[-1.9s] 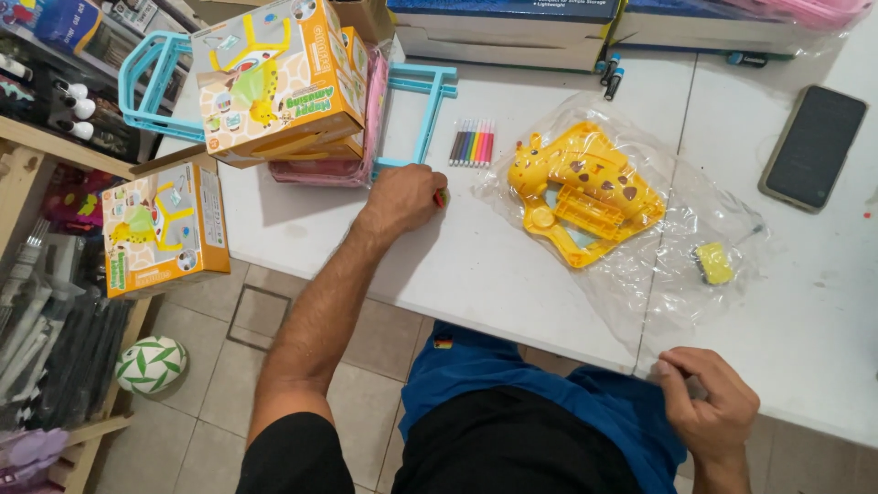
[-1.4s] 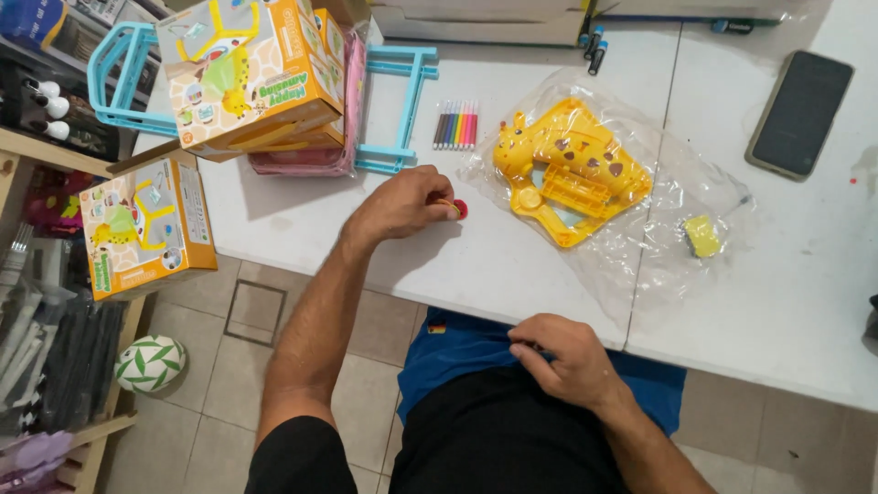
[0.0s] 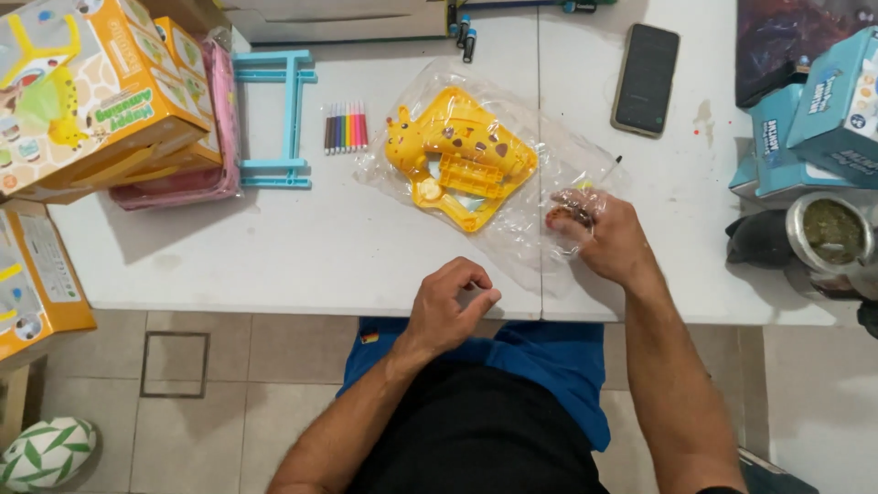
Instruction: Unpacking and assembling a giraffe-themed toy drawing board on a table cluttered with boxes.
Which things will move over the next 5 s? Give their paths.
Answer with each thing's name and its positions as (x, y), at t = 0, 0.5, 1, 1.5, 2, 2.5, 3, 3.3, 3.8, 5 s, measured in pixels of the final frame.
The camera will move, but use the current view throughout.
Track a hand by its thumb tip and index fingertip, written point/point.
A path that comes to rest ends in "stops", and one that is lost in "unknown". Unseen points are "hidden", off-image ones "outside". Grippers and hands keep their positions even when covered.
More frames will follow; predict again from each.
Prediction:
small round picture discs: (567, 217) (453, 206) (453, 206) (453, 206) (453, 206) (453, 206) (453, 206) (453, 206) (453, 206) (427, 266)
yellow sponge eraser: (582, 189) (582, 189) (582, 189) (552, 213) (458, 175) (458, 175) (458, 175) (458, 175) (458, 175) (454, 245)
pack of colored markers: (346, 129) (346, 129) (346, 129) (346, 129) (346, 129) (350, 130) (555, 321) (567, 226) (444, 136) (478, 218)
yellow giraffe drawing board: (461, 156) (461, 156) (461, 156) (461, 156) (461, 156) (461, 156) (461, 156) (461, 156) (461, 156) (467, 241)
clear plastic bag: (494, 178) (494, 178) (494, 178) (494, 178) (494, 178) (494, 178) (494, 178) (494, 178) (491, 174) (467, 262)
left hand: (503, 294)/(489, 289) (490, 291)/(480, 286) (489, 290)/(481, 289) (490, 292)/(480, 291) (402, 212)/(399, 212) (341, 140)/(345, 94) (537, 335)/(530, 289) (527, 330)/(520, 303) (526, 240)/(532, 228) (457, 319)/(451, 318)
right hand: (550, 224)/(554, 203) (521, 206)/(523, 195) (588, 227)/(601, 207) (566, 233)/(569, 211) (498, 202)/(492, 176) (631, 301)/(640, 288) (563, 334)/(563, 302) (576, 219)/(571, 196) (565, 232)/(567, 204) (510, 339)/(502, 330)

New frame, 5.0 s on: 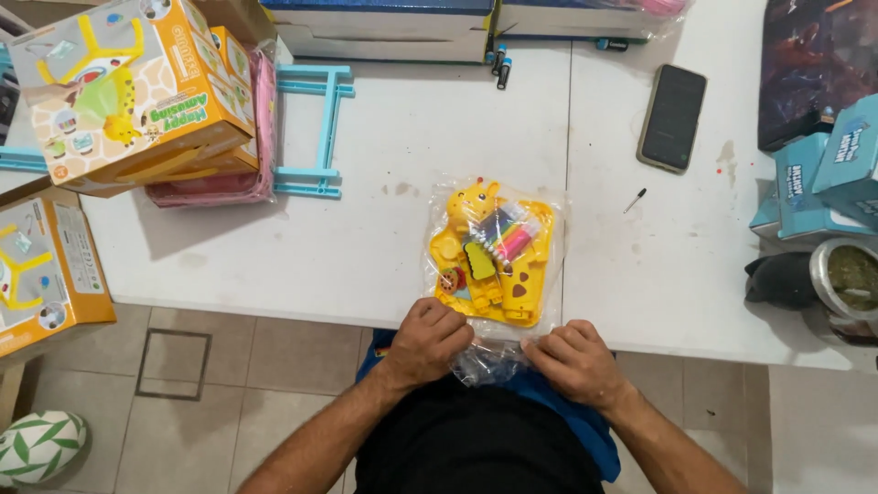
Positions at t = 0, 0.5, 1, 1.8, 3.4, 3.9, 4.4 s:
small round picture discs: (451, 279) hidden hidden (466, 313) hidden hidden hidden
yellow sponge eraser: (479, 259) (485, 261) (481, 259) (493, 287) hidden hidden hidden
pack of colored markers: (505, 235) (518, 234) (517, 228) (523, 248) hidden hidden hidden
yellow giraffe drawing board: (492, 257) (503, 258) (503, 258) (506, 279) hidden (652, 247) (657, 266)
clear plastic bag: (492, 277) (504, 262) (505, 258) (504, 281) hidden (653, 239) (659, 258)
orange giraffe toy box: (45, 272) (45, 272) (45, 272) (45, 272) outside (418, 338) (478, 336)
left hand: (476, 333)/(470, 332) (466, 277)/(457, 287) (472, 252)/(462, 264) (501, 220)/(484, 226) outside (329, 313)/(330, 270) (368, 284)/(373, 248)
right hand: (529, 357)/(521, 347) (547, 288)/(542, 304) (524, 341)/(523, 341) (500, 346)/(503, 326) unknown

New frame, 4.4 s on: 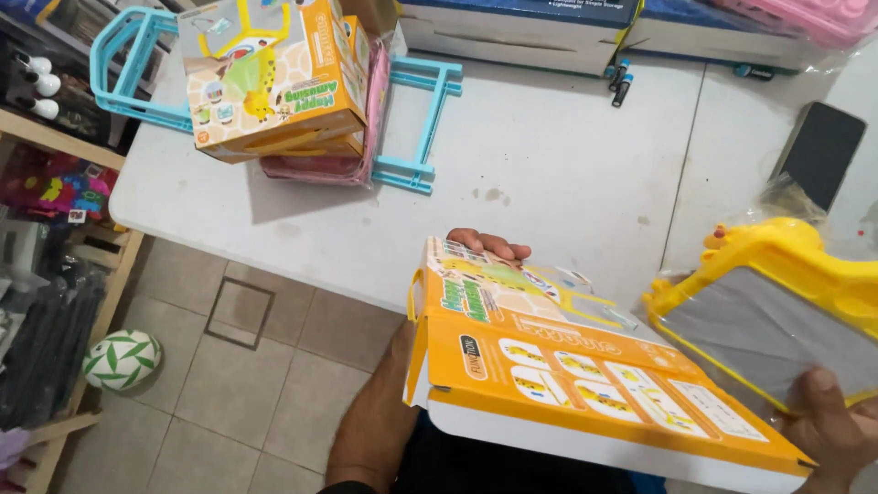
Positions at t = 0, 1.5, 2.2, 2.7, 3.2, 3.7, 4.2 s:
yellow giraffe drawing board: (771, 322) outside (811, 312) (745, 282) outside (747, 208) outside
clear plastic bag: (768, 313) outside (822, 287) (753, 263) outside (756, 199) (877, 385)
orange giraffe toy box: (576, 364) (560, 264) (542, 271) (489, 264) (507, 292) (513, 285) (518, 293)
left hand: (465, 287)/(477, 253) (502, 319)/(497, 255) (534, 298)/(515, 272) (477, 289)/(443, 245) (490, 327)/(479, 302) (622, 320)/(620, 295) (620, 337)/(635, 308)
right hand: (818, 366)/(859, 329) outside (803, 374)/outside (764, 343)/(866, 249) outside (754, 250)/(794, 239) outside

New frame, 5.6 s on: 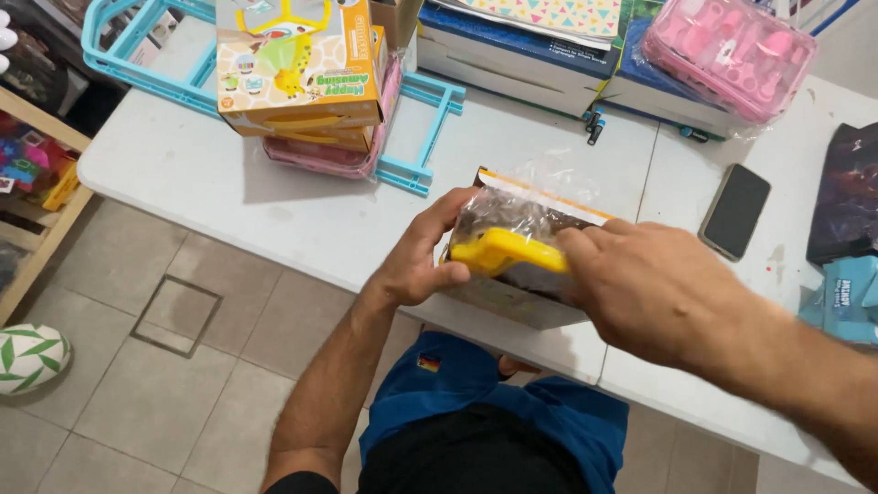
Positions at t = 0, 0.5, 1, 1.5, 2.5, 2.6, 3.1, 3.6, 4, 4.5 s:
yellow giraffe drawing board: (514, 257) (519, 267) (524, 276) (553, 279) (560, 289) (561, 290) (567, 285) (524, 268) (540, 265) hidden
clear plastic bag: (521, 224) (540, 225) (525, 271) (558, 269) (560, 281) (563, 281) (580, 279) (527, 257) (542, 255) hidden
orange giraffe toy box: (524, 268) (548, 252) (544, 257) (541, 255) (527, 256) (528, 254) (535, 257) (529, 259) (550, 254) (557, 239)
left hand: (467, 271)/(497, 201) (514, 301)/(549, 271) (504, 304)/(496, 267) (549, 294)/(492, 279) (561, 280)/(518, 288) (560, 280)/(516, 288) (563, 286)/(518, 294) (474, 261)/(445, 233) (477, 234)/(485, 241) (483, 234)/(503, 213)
right hand: (568, 290)/(583, 273) (540, 291)/(540, 275) (534, 311)/(544, 273) (588, 307)/(574, 283) (565, 311)/(576, 296) (570, 310)/(577, 292) (589, 323)/(650, 294) (572, 305)/(589, 284) (621, 304)/(652, 270) (626, 277)/(617, 265)

